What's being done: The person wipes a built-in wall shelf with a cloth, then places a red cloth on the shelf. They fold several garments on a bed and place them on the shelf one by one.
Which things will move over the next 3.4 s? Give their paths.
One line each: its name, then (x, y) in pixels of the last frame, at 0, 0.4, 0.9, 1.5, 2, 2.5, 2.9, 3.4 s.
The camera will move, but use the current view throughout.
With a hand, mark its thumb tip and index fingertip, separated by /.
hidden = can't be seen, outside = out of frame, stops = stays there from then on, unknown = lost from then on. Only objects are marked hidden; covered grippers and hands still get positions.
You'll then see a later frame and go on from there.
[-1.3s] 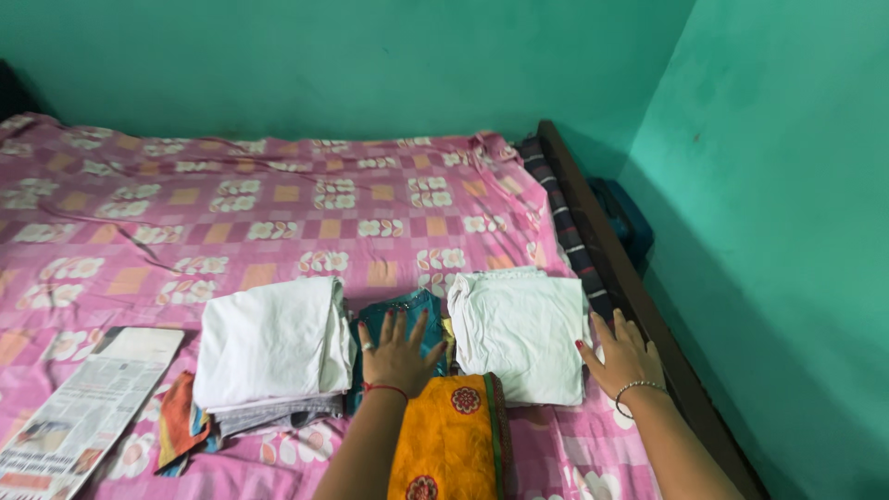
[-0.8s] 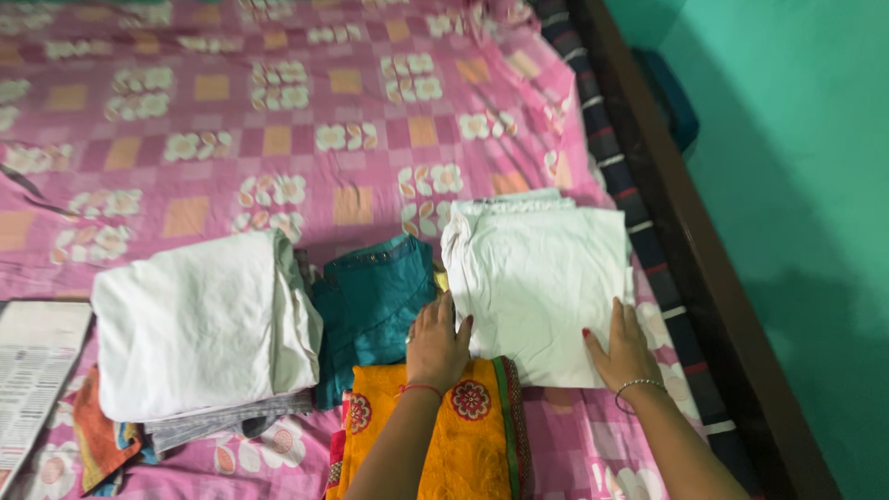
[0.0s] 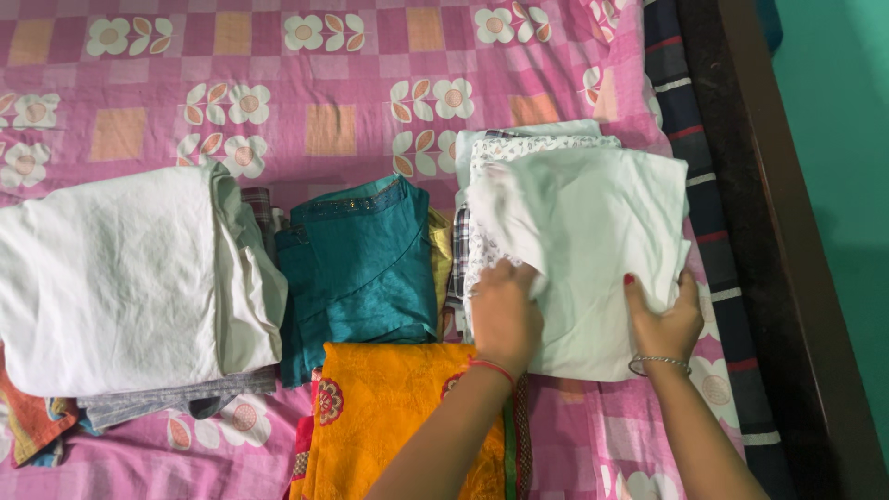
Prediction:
folded white garment: (586, 260) (603, 262) (612, 206) (554, 266) (569, 266) (711, 309) outside hidden
left hand: (527, 305)/(532, 283) (538, 280)/(512, 242) (540, 221)/(527, 187) (485, 283)/(477, 258) (494, 303)/(481, 239) outside/(634, 476) unknown
right hand: (627, 278)/(677, 265) (644, 271)/(659, 267) (683, 204)/(695, 183) (608, 299)/(605, 292) (681, 314)/(687, 281) outside unknown

